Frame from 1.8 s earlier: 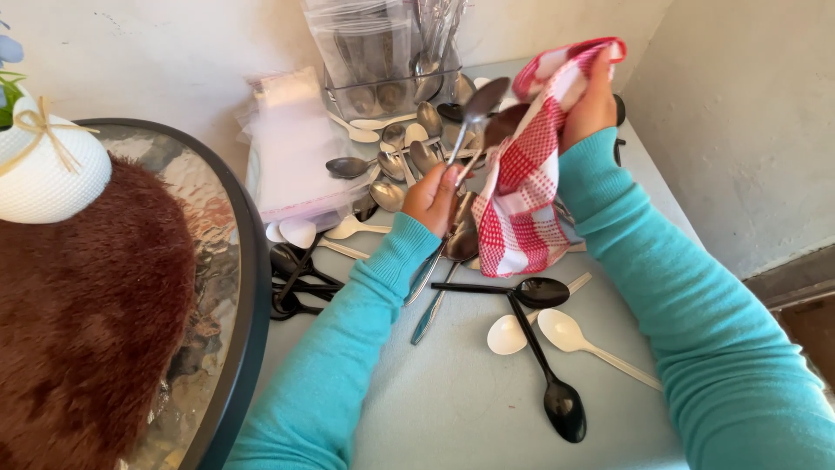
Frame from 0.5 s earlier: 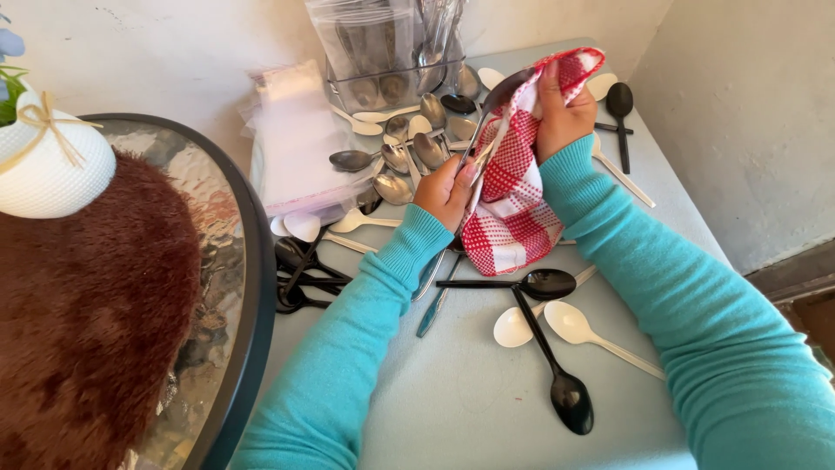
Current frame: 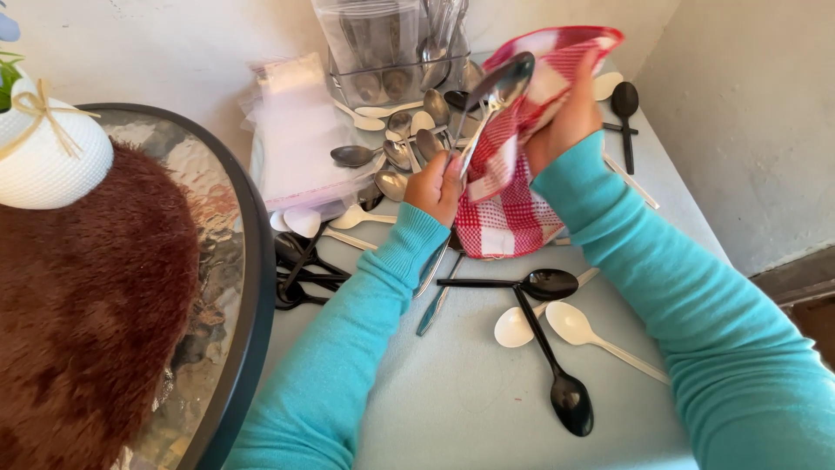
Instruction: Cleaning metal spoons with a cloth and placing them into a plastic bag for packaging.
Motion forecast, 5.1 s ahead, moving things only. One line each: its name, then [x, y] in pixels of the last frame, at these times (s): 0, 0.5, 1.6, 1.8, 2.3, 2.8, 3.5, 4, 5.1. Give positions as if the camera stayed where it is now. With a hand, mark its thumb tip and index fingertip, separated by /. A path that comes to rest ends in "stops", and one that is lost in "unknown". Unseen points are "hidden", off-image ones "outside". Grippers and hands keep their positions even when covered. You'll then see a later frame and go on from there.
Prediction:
red and white checkered cloth: [511, 157] [500, 168] [490, 203] [481, 204] [476, 211] [473, 207] [475, 203] [475, 210] [481, 194]
pair of metal spoons: [475, 133] [488, 135] [467, 131] [448, 122] [429, 118] [422, 114] [441, 126] [424, 117] [461, 140]
left hand: [458, 163]/[458, 174] [474, 173]/[465, 183] [460, 163]/[463, 172] [444, 157]/[451, 170] [430, 149]/[440, 174] [420, 148]/[435, 160] [437, 151]/[447, 175] [423, 146]/[435, 168] [456, 164]/[453, 181]
right hand: [593, 55]/[539, 46] [533, 92]/[550, 55] [467, 137]/[481, 92] [458, 144]/[457, 104] [448, 159]/[434, 133] [450, 161]/[431, 148] [471, 137]/[460, 106] [451, 158]/[436, 131] [470, 131]/[498, 109]

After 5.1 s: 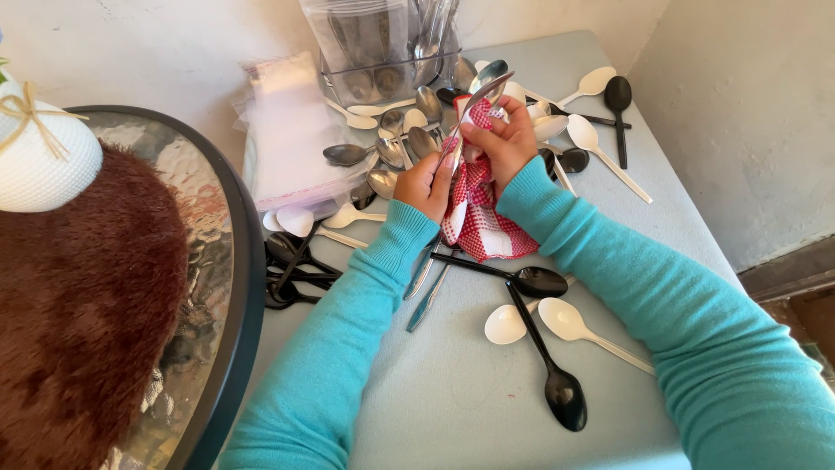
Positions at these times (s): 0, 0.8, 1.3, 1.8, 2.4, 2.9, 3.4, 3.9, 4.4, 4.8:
red and white checkered cloth: [476, 189] [492, 181] [489, 183] [494, 180] [483, 183] [485, 182] [494, 181] stops
pair of metal spoons: [455, 136] [479, 145] [476, 144] [456, 138] [453, 135] [452, 139] [460, 147] stops
left hand: [450, 160]/[448, 177] [466, 171]/[452, 192] [463, 167]/[452, 192] [445, 156]/[457, 181] [441, 151]/[457, 169] [438, 153]/[454, 174] [452, 160]/[442, 187] [456, 162]/[441, 188] [466, 167]/[457, 186] [465, 167]/[457, 185]
right hand: [464, 127]/[492, 104] [499, 108]/[518, 93] [502, 115]/[528, 86] [496, 110]/[505, 93] [485, 110]/[483, 118] [506, 104]/[501, 131] [535, 91]/[509, 119] [532, 94]/[509, 116] [526, 93]/[504, 118] [526, 93]/[499, 111]

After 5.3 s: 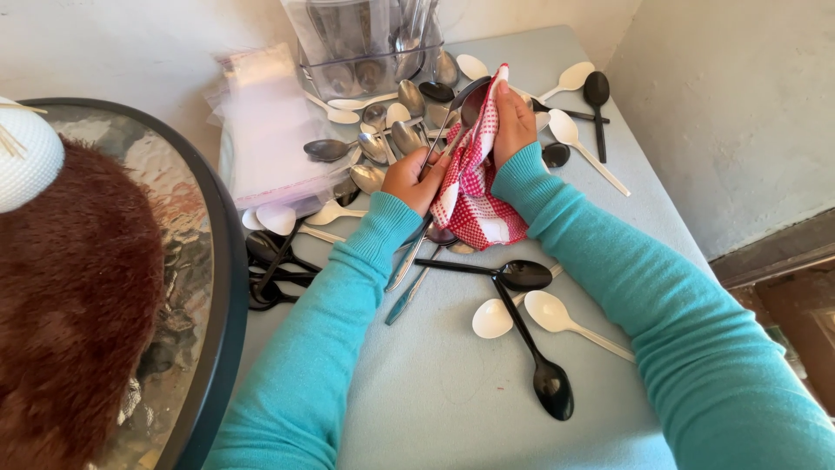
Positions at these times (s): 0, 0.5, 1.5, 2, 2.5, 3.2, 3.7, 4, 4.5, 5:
red and white checkered cloth: [475, 170] [475, 167] [472, 168] [470, 170] [464, 172] [466, 177] [460, 180] [457, 185] [456, 194] [469, 177]
left hand: [448, 157]/[440, 177] [448, 156]/[440, 176] [446, 161]/[444, 168] [436, 157]/[438, 168] [440, 158]/[435, 175] [432, 159]/[435, 179] [429, 157]/[430, 192] [422, 157]/[434, 183] stops
right hand: [505, 84]/[483, 108] [502, 83]/[478, 98] [498, 83]/[477, 96] [495, 85]/[476, 92] [489, 85]/[472, 108] [490, 86]/[473, 102] [478, 99]/[464, 114] [457, 124]/[457, 137] [453, 128]/[460, 152] [479, 95]/[471, 109]

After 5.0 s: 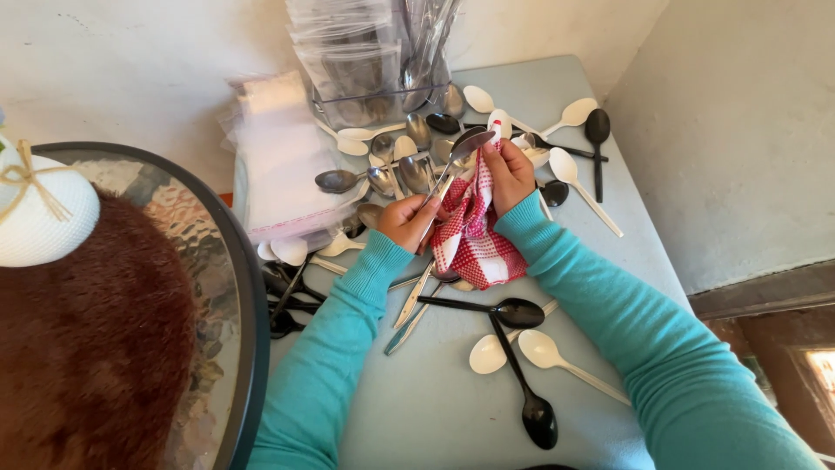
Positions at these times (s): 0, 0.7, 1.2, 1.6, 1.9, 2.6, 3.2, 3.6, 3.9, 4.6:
red and white checkered cloth: [474, 219] [474, 223] [492, 200] [474, 213] [475, 214] [471, 214] [474, 215] [475, 210] stops
pair of metal spoons: [444, 180] [437, 174] [435, 177] [452, 189] [450, 184] [441, 185] [428, 189] [424, 188] [434, 182] [426, 167]
right hand: [486, 142]/[478, 154] [477, 149]/[475, 159] [550, 111]/[536, 105] [484, 149]/[488, 134] [470, 155]/[478, 143] [476, 156]/[470, 137] [437, 186]/[446, 130] [431, 203]/[429, 149] [438, 190]/[449, 133] [431, 197]/[439, 141]

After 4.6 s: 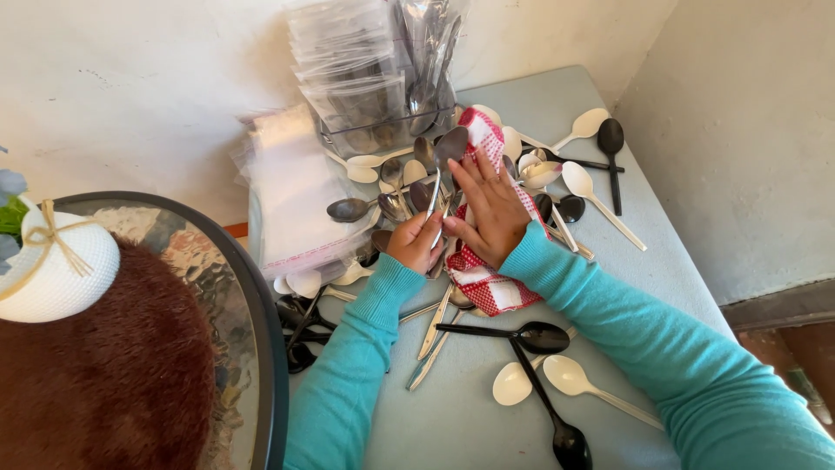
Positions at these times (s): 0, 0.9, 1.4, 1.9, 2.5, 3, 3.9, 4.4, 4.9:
red and white checkered cloth: [489, 228] [485, 224] [480, 243] [501, 217] [499, 235] [496, 238] [469, 267] [489, 254] [478, 256]
pair of metal spoons: [438, 189] [444, 192] [452, 193] [457, 200] [459, 206] [463, 209] [442, 193] [455, 201] [440, 195]
left hand: [436, 212]/[446, 235] [439, 213]/[453, 235] [443, 215]/[455, 237] [450, 221]/[456, 242] [451, 226]/[460, 247] [456, 227]/[460, 256] [433, 213]/[448, 236] [447, 219]/[453, 245] [439, 217]/[452, 237]
right hand: [446, 221]/[451, 165] [502, 170]/[513, 126] [479, 193]/[490, 148] [569, 137]/[548, 100] [494, 170]/[498, 132] [483, 174]/[486, 165] [443, 211]/[448, 219] [511, 169]/[491, 173] [450, 223]/[465, 160]

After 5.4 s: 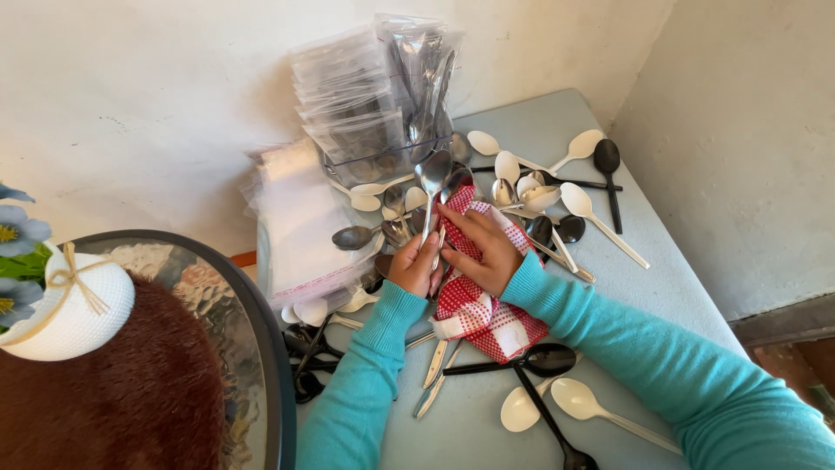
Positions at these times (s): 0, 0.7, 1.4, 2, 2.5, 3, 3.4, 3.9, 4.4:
red and white checkered cloth: [478, 285] [497, 257] [491, 274] [493, 273] [496, 266] [497, 260] [487, 278] [493, 276] [487, 288]
pair of metal spoons: [433, 209] [454, 220] [446, 218] [453, 223] [459, 224] [453, 221] [456, 216] [462, 216] [457, 205]
left hand: [432, 235]/[447, 250] [445, 244]/[457, 256] [443, 239]/[454, 258] [452, 241]/[446, 276] [451, 240]/[443, 272] [442, 241]/[446, 263] [446, 241]/[451, 264] [451, 242]/[456, 257] [448, 244]/[450, 267]
right hand: [444, 254]/[440, 209] [510, 186]/[561, 143] [477, 206]/[471, 192] [479, 205]/[487, 186] [517, 176]/[515, 181] [520, 171]/[518, 172] [477, 206]/[480, 207] [487, 194]/[489, 193] [451, 232]/[459, 225]

